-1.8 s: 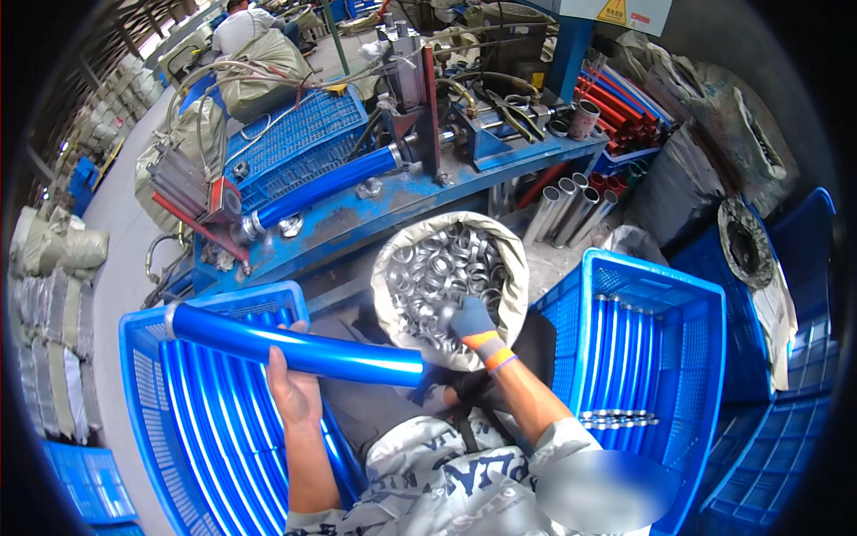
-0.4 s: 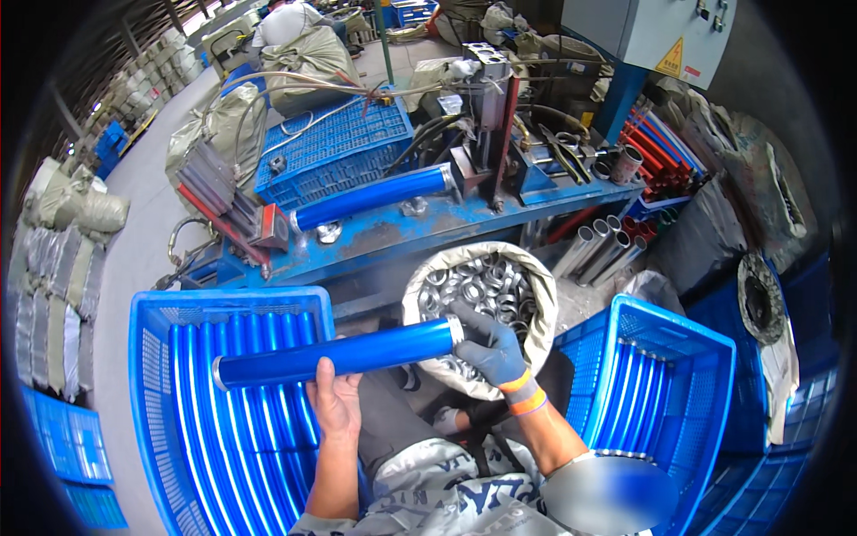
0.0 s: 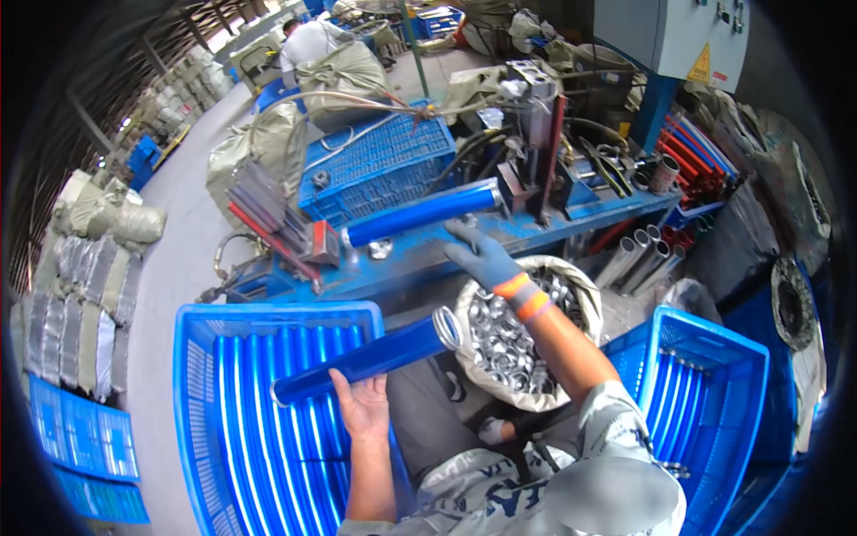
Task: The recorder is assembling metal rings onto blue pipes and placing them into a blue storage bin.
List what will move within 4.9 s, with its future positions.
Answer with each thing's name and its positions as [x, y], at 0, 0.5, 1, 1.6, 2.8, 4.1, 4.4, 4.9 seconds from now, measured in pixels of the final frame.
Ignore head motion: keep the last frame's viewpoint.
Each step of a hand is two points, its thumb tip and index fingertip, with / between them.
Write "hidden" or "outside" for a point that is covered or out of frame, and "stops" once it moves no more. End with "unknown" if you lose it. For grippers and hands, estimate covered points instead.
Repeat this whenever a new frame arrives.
blue metal pipe: [420, 212] [383, 175] [736, 321] [707, 413] hidden hidden hidden hidden
blue metal pipe: [366, 360] [372, 326] [414, 212] [406, 205] stops
blue metal pipe: hidden hidden hidden hidden hidden [422, 365] [425, 374] [407, 378]
silver metal ring: [447, 328] [469, 295] [491, 192] hidden [480, 188] stops
silver metal ring: hidden hidden hidden hidden hidden [541, 337] [546, 345] [514, 353]
silver metal ring: hidden hidden hidden hidden hidden hidden [579, 363] [544, 390]
left hand: [332, 373]/[352, 352] [363, 327]/[374, 315] [409, 201]/[415, 211] [312, 298]/[309, 294] [314, 515]/[310, 493] [425, 381]/[429, 343] [427, 390]/[432, 349] [413, 393]/[423, 354]
right hand: [452, 253]/[449, 229] [464, 203]/[460, 164] [703, 387]/[731, 359] [688, 442]/[711, 432] [514, 289]/[526, 273] [569, 346]/[548, 339] [581, 357]/[552, 330] [519, 385]/[518, 320]

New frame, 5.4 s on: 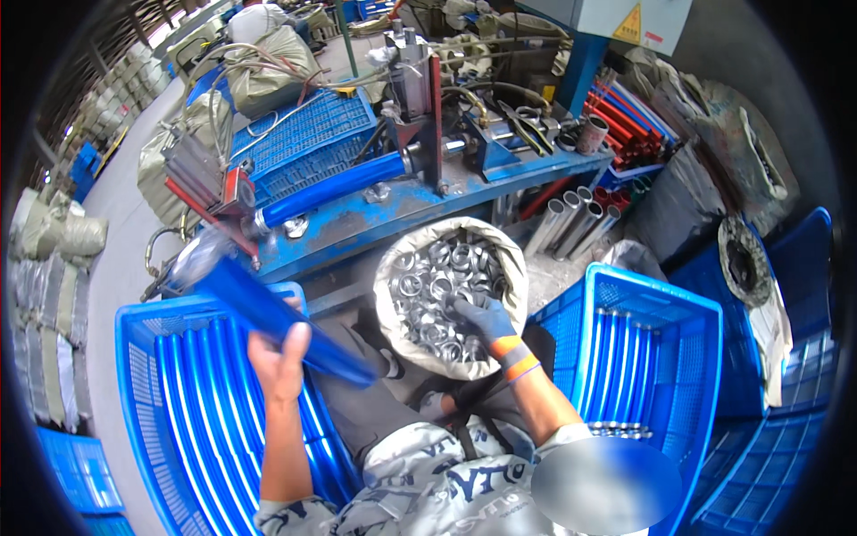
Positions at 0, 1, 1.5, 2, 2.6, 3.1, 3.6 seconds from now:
blue metal pipe: [332, 188] [332, 188] [340, 180] [523, 79] [666, 361] [637, 369] hidden
blue metal pipe: [274, 318] [290, 315] [295, 289] [324, 186] stops
silver metal ring: [201, 257] [209, 359] [213, 327] [244, 224] hidden hidden hidden
silver metal ring: [462, 306] [364, 277] [383, 248] [402, 156] hidden hidden hidden
left hand: [306, 328]/[289, 301] [242, 332]/[262, 317] [270, 301]/[285, 292] [313, 183]/[315, 188] [269, 255]/[267, 251] [230, 402]/[218, 397] [284, 513]/[275, 495]
right hand: [460, 301]/[453, 302] [378, 270]/[366, 240] [373, 166]/[366, 149] [554, 188]/[569, 127] [653, 397]/[677, 384] [628, 381]/[633, 381] [464, 277]/[467, 255]

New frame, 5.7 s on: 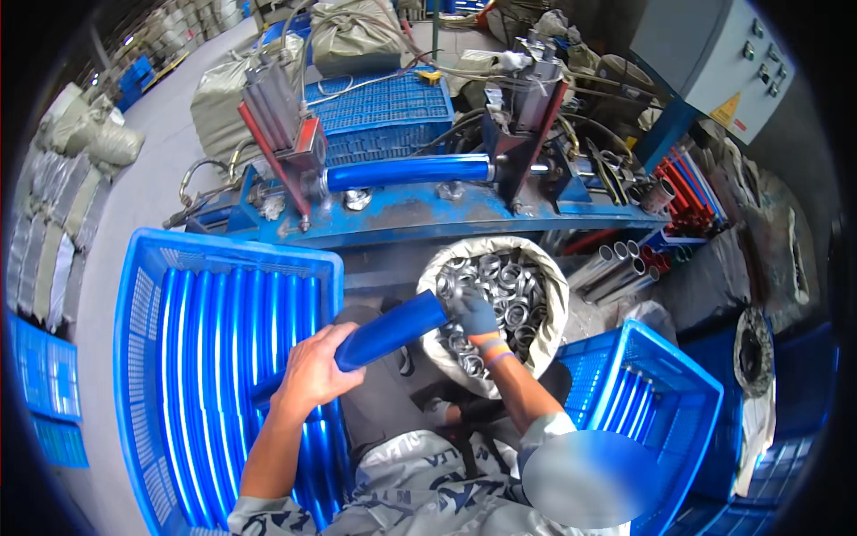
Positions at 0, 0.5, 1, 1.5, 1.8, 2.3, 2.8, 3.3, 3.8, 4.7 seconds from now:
blue metal pipe: [407, 169] [407, 169] [407, 169] [407, 169] [407, 169] [407, 169] [407, 169] [386, 173] [380, 89] [651, 391]
blue metal pipe: [362, 346] [375, 342] [368, 341] [361, 320] [294, 323] [344, 325] [342, 326] [311, 304] [366, 245] [385, 157]
silver metal ring: [455, 295] [472, 317] [459, 311] [418, 282] [161, 261] [224, 335] [215, 330] [211, 330] [257, 250] hidden
silver metal ring: hidden hidden hidden hidden hidden [475, 316] [463, 314] [400, 279] [472, 241] hidden
left hand: [359, 371]/[352, 332] [369, 358]/[377, 325] [366, 359]/[372, 324] [363, 354]/[355, 313] [267, 314]/[283, 290] [301, 328]/[321, 312] [307, 327]/[322, 313] [266, 311]/[292, 295] [347, 243]/[347, 238] [322, 209]/[327, 201]
right hand: [454, 303]/[451, 301] [472, 342]/[466, 317] [475, 318]/[480, 274] [464, 314]/[463, 303] [473, 312]/[472, 307] [471, 336]/[481, 296] [466, 332]/[469, 292] [418, 181]/[420, 159] [472, 147]/[484, 101] [637, 434]/[664, 425]

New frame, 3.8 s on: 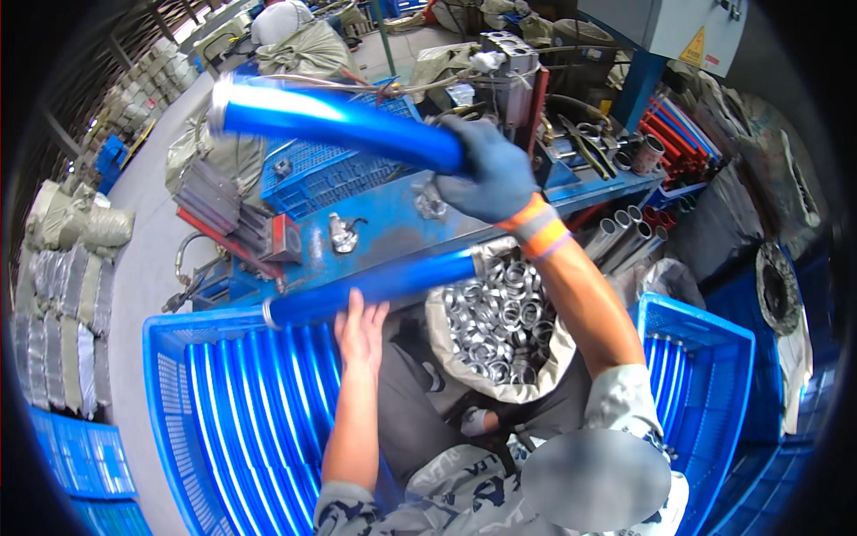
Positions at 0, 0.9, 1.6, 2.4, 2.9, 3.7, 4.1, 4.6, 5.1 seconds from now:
blue metal pipe: [351, 127] [693, 368] [694, 397] hidden hidden hidden hidden hidden hidden
blue metal pipe: [375, 285] [380, 186] stops
blue metal pipe: hidden hidden hidden [318, 488] [312, 476] [376, 369] [382, 375] [384, 363] [379, 374]
silver metal ring: hidden hidden hidden hidden hidden [522, 334] [522, 324] [506, 336] [483, 352]
left hand: [355, 290]/[355, 282] [327, 253]/[330, 243] [357, 428]/[340, 419] [344, 490]/[334, 491] [330, 485]/[318, 474] [388, 385]/[385, 348] [401, 385]/[402, 350] [406, 376]/[418, 337] [394, 391]/[406, 349]
right hand: [456, 175]/[456, 123] [677, 414]/[702, 401] [671, 409]/[690, 410] [551, 319]/[555, 292] [438, 289]/[451, 267] [513, 328]/[496, 323] [516, 319]/[493, 315] [498, 364]/[519, 289] [486, 381]/[490, 309]

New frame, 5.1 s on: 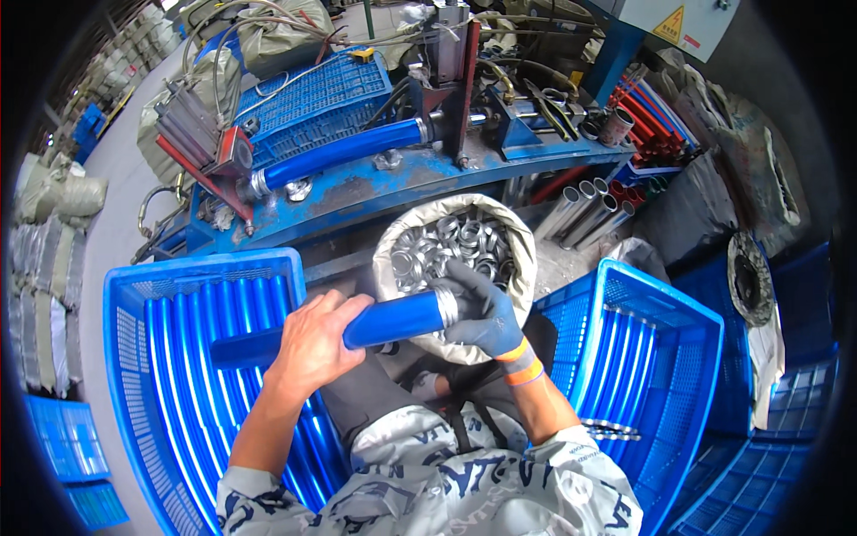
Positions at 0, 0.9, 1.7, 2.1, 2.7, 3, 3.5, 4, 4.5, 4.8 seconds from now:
blue metal pipe: [343, 151] [343, 151] [343, 151] [339, 150] [607, 92] [686, 268] [675, 376] [656, 377] [661, 382] hidden
blue metal pipe: [341, 331] [283, 315] [305, 320] [274, 298] [337, 155] [339, 149] [328, 146] stops
silver metal ring: [446, 307] [143, 275] [202, 345] [191, 344] [240, 181] [254, 180] hidden hidden hidden hidden
silver metal ring: hidden hidden [408, 289] [352, 259] [437, 134] [425, 130] hidden hidden hidden hidden
left hand: [356, 347]/[368, 302] [232, 302]/[240, 279] [262, 331]/[279, 319] [231, 324]/[249, 310] [319, 154]/[319, 160] [324, 142]/[326, 156] [279, 207]/[282, 206] [290, 321]/[275, 311] [338, 409]/[319, 396] [271, 455]/[252, 443]
right hand: [449, 336]/[453, 264] [456, 309]/[462, 311] [411, 295]/[406, 272] [356, 159]/[356, 134] [545, 186]/[566, 141] [654, 340]/[677, 318] [661, 407]/[684, 399] [645, 381]/[660, 381] [661, 356]/[675, 357] [520, 283]/[524, 256]

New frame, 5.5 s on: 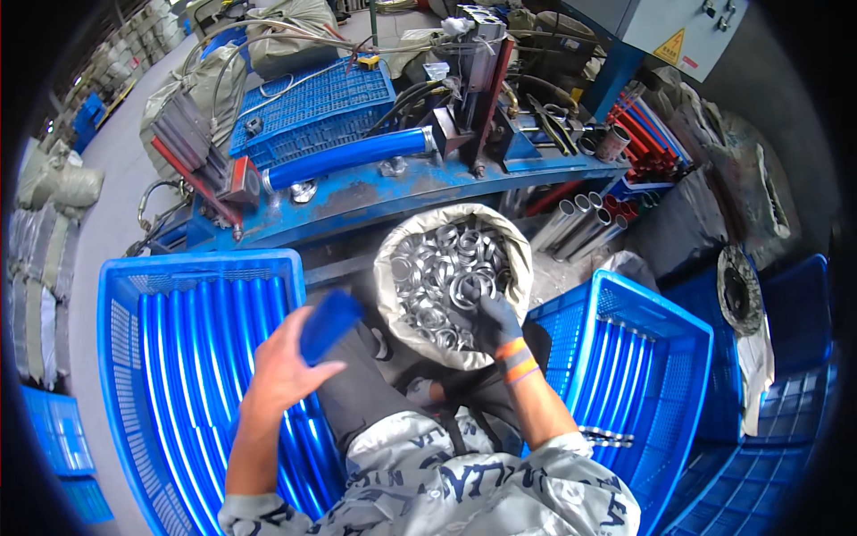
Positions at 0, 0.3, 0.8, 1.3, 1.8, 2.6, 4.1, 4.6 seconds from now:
blue metal pipe: [348, 155] [348, 155] [348, 155] [348, 155] [348, 155] [348, 155] [690, 280] [609, 375]
blue metal pipe: [319, 335] [345, 338] [338, 339] [340, 338] [303, 322] [309, 305] [358, 160] [344, 153]
silver metal ring: [469, 291] [452, 306] [451, 313] [448, 312] [158, 306] [183, 320] [274, 184] hidden
silver metal ring: hidden hidden hidden hidden [476, 297] [426, 281] [441, 147] hidden
left hand: [335, 363]/[313, 313] [378, 346]/[386, 297] [379, 349]/[395, 304] [380, 349]/[397, 302] [207, 301]/[220, 288] [224, 306]/[237, 294] [351, 154]/[355, 164] [303, 195]/[310, 200]
right hand: [485, 299]/[472, 283] [464, 332]/[459, 287] [452, 331]/[453, 283] [450, 321]/[448, 291] [502, 310]/[466, 299] [420, 305]/[421, 265] [651, 352]/[676, 332] [587, 409]/[616, 396]

